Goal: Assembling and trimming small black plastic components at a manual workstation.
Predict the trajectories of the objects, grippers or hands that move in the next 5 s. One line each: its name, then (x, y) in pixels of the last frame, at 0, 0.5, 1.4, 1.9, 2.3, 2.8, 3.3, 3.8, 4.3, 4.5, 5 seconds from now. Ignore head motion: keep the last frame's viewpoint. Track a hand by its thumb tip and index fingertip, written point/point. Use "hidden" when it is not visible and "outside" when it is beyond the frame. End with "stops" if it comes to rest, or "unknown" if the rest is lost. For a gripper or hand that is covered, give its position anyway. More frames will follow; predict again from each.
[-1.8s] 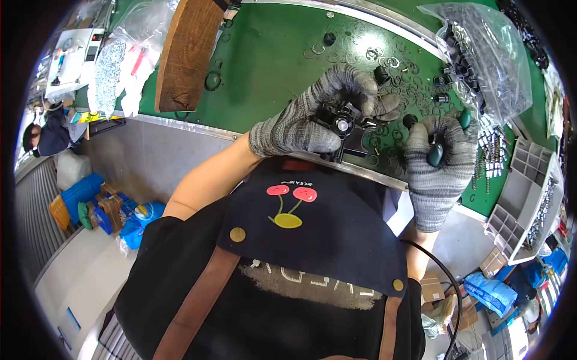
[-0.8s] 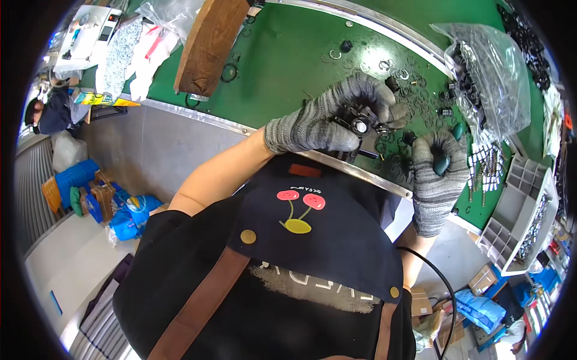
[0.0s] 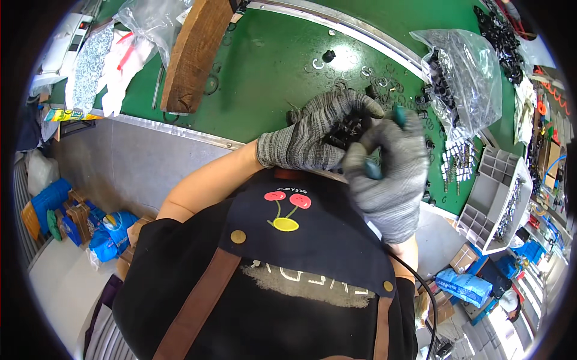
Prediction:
green-handled circlip pliers: (382, 146) (443, 191) (405, 153) (384, 137) (404, 137) (404, 159) (460, 153) (468, 160) (400, 128) (453, 152) (476, 140)
black cylinder housing: (347, 135) (351, 146) (348, 140) (347, 87) hidden hidden hidden hidden hidden hidden hidden
black cylinder housing: hidden hidden hidden hidden outside outside (388, 33) (352, 120) (345, 132) (350, 137) (341, 134)
silver piston with spring: hidden hidden hidden hidden hidden hidden hidden hidden (365, 107) (356, 120) (353, 115)
left hand: (360, 167)/(381, 114) (359, 153)/(372, 124) (367, 160)/(370, 126) (330, 34)/(360, 53) unknown
right hand: (367, 141)/(377, 124) (430, 190)/(518, 166) (379, 139)/(407, 107) (358, 136)/(363, 107) (381, 143)/(397, 107) (381, 161)/(401, 117) (452, 162)/(455, 157) (460, 153)/(467, 148) (364, 120)/(399, 87) (417, 156)/(488, 117) (482, 142)/(505, 130)

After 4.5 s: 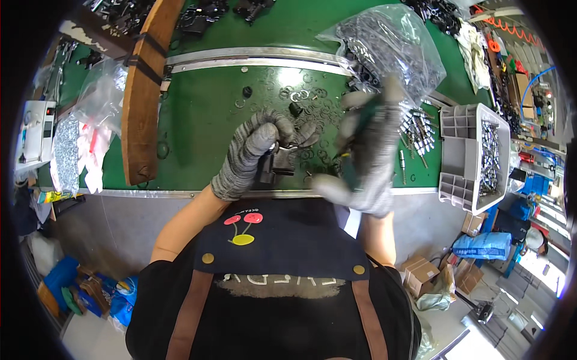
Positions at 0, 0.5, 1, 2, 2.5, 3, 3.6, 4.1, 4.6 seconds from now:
green-handled circlip pliers: (357, 142) (411, 113) (405, 101) (332, 117) (276, 147) (278, 132) (357, 93) (332, 147) (357, 132)
silver piston with spring: (273, 146) (266, 143) (265, 144) (286, 147) (290, 153) (281, 155) (271, 157) stops
left hand: (266, 128)/(287, 131) (268, 124)/(283, 130) (262, 124)/(281, 130) (281, 136)/(289, 122) (286, 143)/(289, 124) (288, 149)/(284, 125) (257, 142)/(279, 128) (244, 140)/(281, 125) (238, 133)/(283, 127)
right hand: (323, 160)/(384, 90) (416, 112)/(440, 88) (405, 104)/(414, 74) (400, 81)/(375, 18) (279, 130)/(286, 68) (255, 140)/(270, 94) (348, 91)/(356, 80) (310, 144)/(306, 129) (333, 142)/(375, 65)

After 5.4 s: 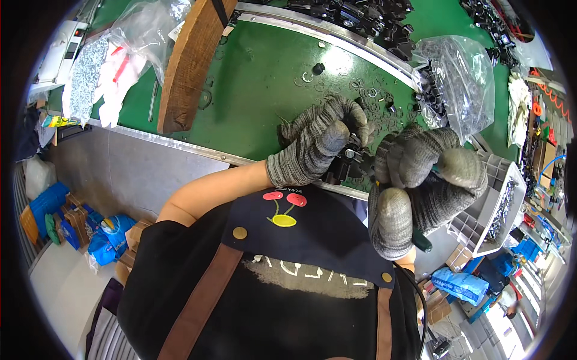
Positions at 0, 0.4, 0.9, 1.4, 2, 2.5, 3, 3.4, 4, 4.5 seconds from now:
green-handled circlip pliers: (406, 187) (410, 181) (410, 194) (426, 196) (457, 182) (379, 162) (420, 190) (401, 182) (380, 156) (432, 148)
black cylinder housing: (346, 164) (350, 165) (353, 169) (344, 158) (344, 161) (335, 164) (344, 160) (338, 161) (336, 156) hidden
silver piston with spring: (350, 154) (353, 154) (357, 160) hidden hidden hidden hidden hidden (340, 142) hidden
left hand: (346, 128)/(366, 124) (363, 132)/(366, 129) (366, 142)/(365, 131) (361, 159)/(368, 132) (345, 145)/(358, 122) (346, 132)/(355, 114) (347, 154)/(358, 116) (344, 151)/(356, 118) (352, 128)/(357, 116) unknown
right hand: (367, 221)/(454, 164) (381, 228)/(437, 170) (421, 207)/(444, 157) (408, 226)/(435, 185) (429, 118)/(444, 109) (359, 149)/(367, 132) (382, 147)/(415, 112) (398, 136)/(417, 105) (358, 143)/(364, 114) (414, 137)/(425, 114)

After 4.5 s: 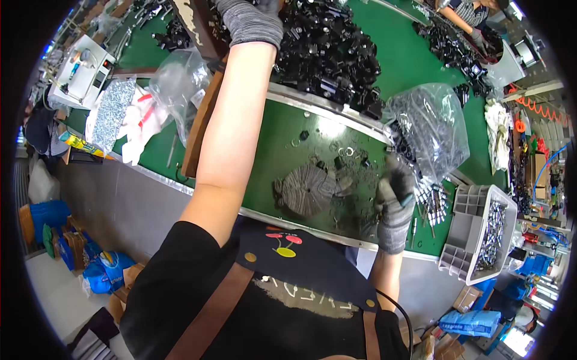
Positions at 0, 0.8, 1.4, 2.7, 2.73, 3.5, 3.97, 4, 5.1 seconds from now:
green-handled circlip pliers: (398, 187) (386, 179) (377, 177) (373, 98) (374, 98) (375, 185) (365, 206) (362, 200) (426, 210)
black cylinder housing: hidden hidden hidden hidden hidden (294, 171) (295, 178) (296, 178) (311, 193)
left hand: outside (200, 80)/(178, 42) (186, 57)/(175, 34) (152, 146)/(169, 118) (191, 196)/(208, 156) (288, 134)/(320, 156) (286, 139)/(318, 160) (288, 139)/(321, 160) (301, 153)/(324, 171)
right hand: (382, 181)/(390, 161) (372, 178)/(378, 159) (363, 174)/(367, 156) (368, 108)/(381, 86) (366, 108)/(380, 87) (382, 186)/(389, 170) (360, 213)/(387, 194) (357, 210)/(381, 190) (422, 210)/(431, 210)

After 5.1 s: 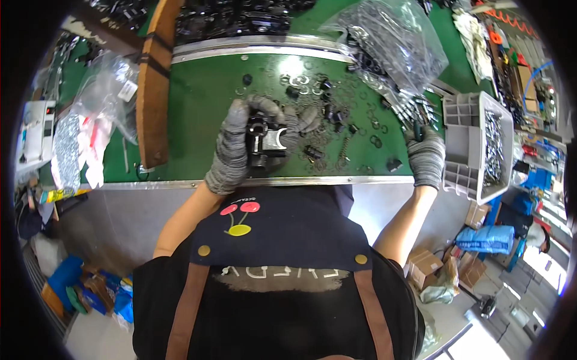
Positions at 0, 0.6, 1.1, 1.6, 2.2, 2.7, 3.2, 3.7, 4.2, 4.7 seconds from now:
green-handled circlip pliers: (416, 130) (411, 132) (359, 110) (366, 128) (393, 121) (386, 117) (329, 92) (261, 108) (258, 120) (263, 122)
black cylinder housing: (265, 141) (267, 142) (268, 145) (268, 149) (272, 144) (268, 143) (274, 148) (273, 151) (272, 153) (268, 152)
silver piston with spring: hidden hidden (318, 110) (262, 131) hidden hidden (274, 130) (278, 135) (275, 138) (269, 140)
left hand: (237, 101)/(275, 111) (238, 100)/(274, 111) (251, 103)/(283, 111) (250, 116)/(277, 114) (269, 121)/(275, 121) (266, 116)/(275, 118) (269, 117)/(283, 109) (277, 126)/(284, 110) (275, 129)/(281, 114) (277, 143)/(277, 109)
right hand: (411, 131)/(421, 129) (409, 138)/(413, 124) (321, 108)/(323, 96) (332, 155)/(382, 66) (401, 112)/(424, 114) (393, 102)/(414, 108) (415, 81)/(381, 14) (277, 100)/(281, 28) (271, 130)/(289, 55) (215, 159)/(223, 100)

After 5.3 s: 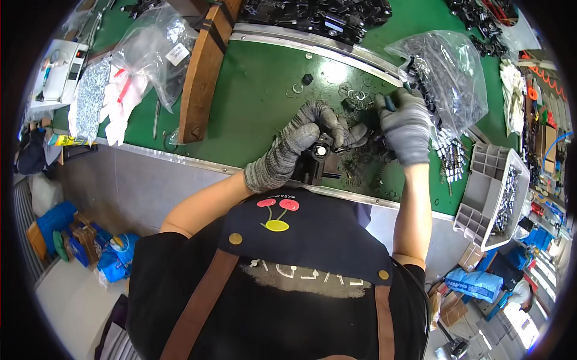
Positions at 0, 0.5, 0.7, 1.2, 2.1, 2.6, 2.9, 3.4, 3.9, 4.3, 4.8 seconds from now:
green-handled circlip pliers: (390, 102) (376, 133) (416, 169) (367, 173) (371, 183) (379, 170) (359, 174) (335, 165) (351, 183) (362, 179) (368, 191)
black cylinder housing: (318, 161) (311, 159) (320, 163) (322, 169) (331, 170) (319, 163) (323, 167) (324, 171) (326, 172) (324, 169) (325, 160)
left hand: (317, 129)/(338, 122) (304, 124)/(329, 121) (319, 130)/(338, 123) (330, 133)/(338, 128) (341, 137)/(343, 129) (320, 124)/(339, 123) (327, 131)/(342, 126) (335, 135)/(344, 132) (339, 142)/(345, 136) (339, 157)/(347, 130) (339, 166)/(348, 134)
right hand: (381, 98)/(392, 100) (356, 123)/(376, 101) (435, 166)/(481, 108) (359, 206)/(451, 132) (382, 202)/(420, 167) (404, 242)/(468, 140) (369, 232)/(437, 135) (330, 229)/(422, 132) (356, 240)/(400, 170) (383, 218)/(406, 142) (365, 220)/(388, 166)

